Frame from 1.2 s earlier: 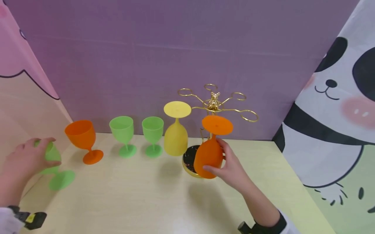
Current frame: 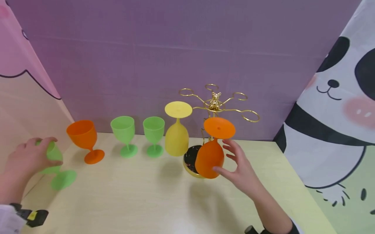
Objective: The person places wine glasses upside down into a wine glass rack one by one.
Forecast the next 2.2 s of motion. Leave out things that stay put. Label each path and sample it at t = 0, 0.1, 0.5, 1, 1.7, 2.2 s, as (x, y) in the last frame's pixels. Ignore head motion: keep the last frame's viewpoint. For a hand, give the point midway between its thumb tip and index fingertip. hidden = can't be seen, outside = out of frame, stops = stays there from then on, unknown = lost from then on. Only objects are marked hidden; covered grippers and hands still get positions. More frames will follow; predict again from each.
right hand: (219, 152) (223, 151) (241, 147) (256, 124) (238, 93) (223, 96)

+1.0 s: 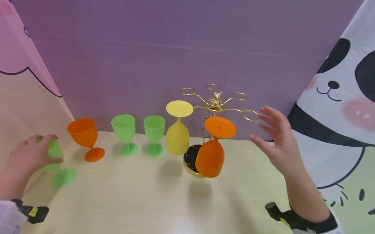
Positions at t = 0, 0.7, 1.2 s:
right hand: (257, 124) (239, 93) (224, 95)

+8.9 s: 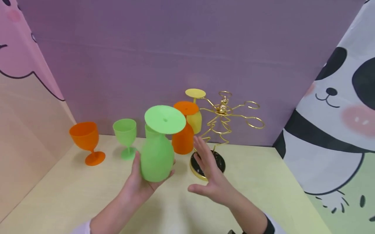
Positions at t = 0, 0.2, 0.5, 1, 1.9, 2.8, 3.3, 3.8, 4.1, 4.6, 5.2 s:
green plastic wine glass: (159, 148) (170, 161) (178, 172) (181, 179) (182, 181) (182, 180) (181, 179) (181, 176) (182, 174) (184, 167) (189, 158)
left hand: (150, 146) (157, 155) (168, 166) (173, 172) (173, 173) (174, 173) (173, 172) (173, 169) (173, 169) (169, 166) (145, 148)
right hand: (195, 162) (193, 163) (190, 172) (186, 181) (185, 183) (183, 182) (182, 179) (182, 177) (183, 175) (187, 167) (192, 156)

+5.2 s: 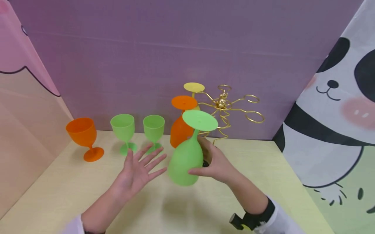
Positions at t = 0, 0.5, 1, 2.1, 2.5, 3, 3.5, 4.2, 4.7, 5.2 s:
green plastic wine glass: (188, 154) (193, 145) (198, 141) (204, 141) (207, 144) (208, 145) stops
left hand: (143, 144) (83, 115) (65, 101) (100, 126) (101, 128) (102, 132) (99, 132) (95, 132) stops
right hand: (191, 152) (196, 143) (201, 138) (207, 138) (209, 141) (209, 144) (208, 146) (209, 147) (211, 145) (229, 140)

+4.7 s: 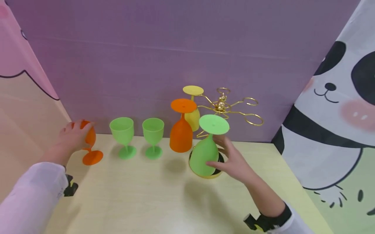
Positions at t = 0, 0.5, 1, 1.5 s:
right hand: (210, 147) (228, 143) (253, 120) (242, 93)

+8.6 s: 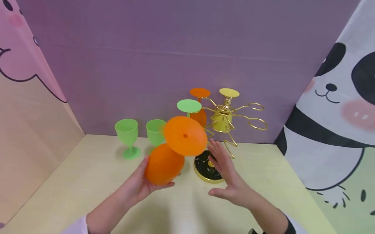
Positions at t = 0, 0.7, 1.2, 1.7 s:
orange plastic wine glass: (171, 156) (188, 188) stops
left hand: (160, 152) (182, 182) (183, 186) (182, 187)
right hand: (214, 166) (200, 191) (192, 192) (191, 191)

